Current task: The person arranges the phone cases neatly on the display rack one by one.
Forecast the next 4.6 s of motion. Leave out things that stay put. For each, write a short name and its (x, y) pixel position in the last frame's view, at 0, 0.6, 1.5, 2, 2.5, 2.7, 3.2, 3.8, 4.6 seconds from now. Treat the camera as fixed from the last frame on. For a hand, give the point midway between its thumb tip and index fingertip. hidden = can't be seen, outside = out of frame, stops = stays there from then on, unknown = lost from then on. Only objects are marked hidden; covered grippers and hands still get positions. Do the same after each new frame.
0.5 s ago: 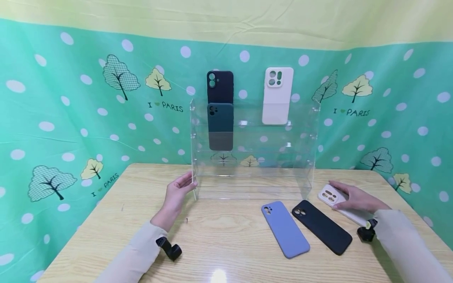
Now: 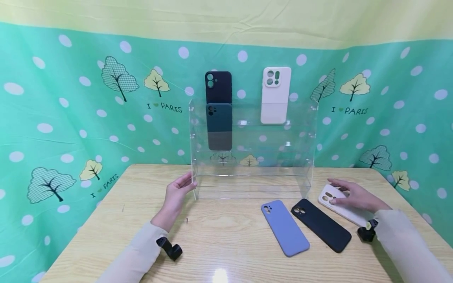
white phone case: (344, 207) (346, 208) (320, 138) (300, 104) (281, 100) (277, 106) (274, 123) (277, 124) (278, 124)
right hand: (329, 191) (332, 190) (334, 115) (318, 80) (298, 78) (291, 84) (284, 102) (287, 111) (298, 116)

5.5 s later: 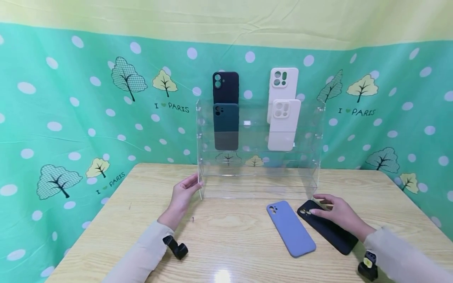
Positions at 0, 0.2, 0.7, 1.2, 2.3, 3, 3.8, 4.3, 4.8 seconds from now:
black phone case: (328, 226) (328, 226) (327, 227) (328, 228) (288, 191) (245, 137) (226, 141) (222, 149) (221, 152)
right hand: (311, 205) (309, 209) (309, 212) (313, 203) (292, 166) (254, 114) (232, 121) (229, 131) (226, 136)

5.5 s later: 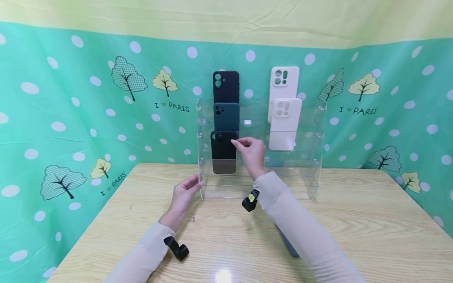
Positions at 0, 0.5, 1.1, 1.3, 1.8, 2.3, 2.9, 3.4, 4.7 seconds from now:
lavender phone case: (287, 241) (287, 241) (287, 241) (287, 241) (287, 241) (293, 227) (293, 228) (294, 227) (288, 129)
right hand: (231, 141) (238, 145) (266, 189) (275, 198) (283, 209) (280, 211) (278, 210) (284, 194) (301, 109)

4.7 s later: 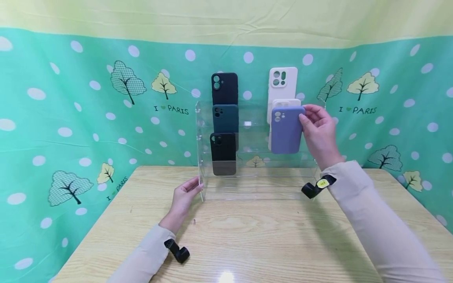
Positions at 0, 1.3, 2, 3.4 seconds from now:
lavender phone case: (287, 130) (284, 153) stops
right hand: (300, 110) (295, 133) stops

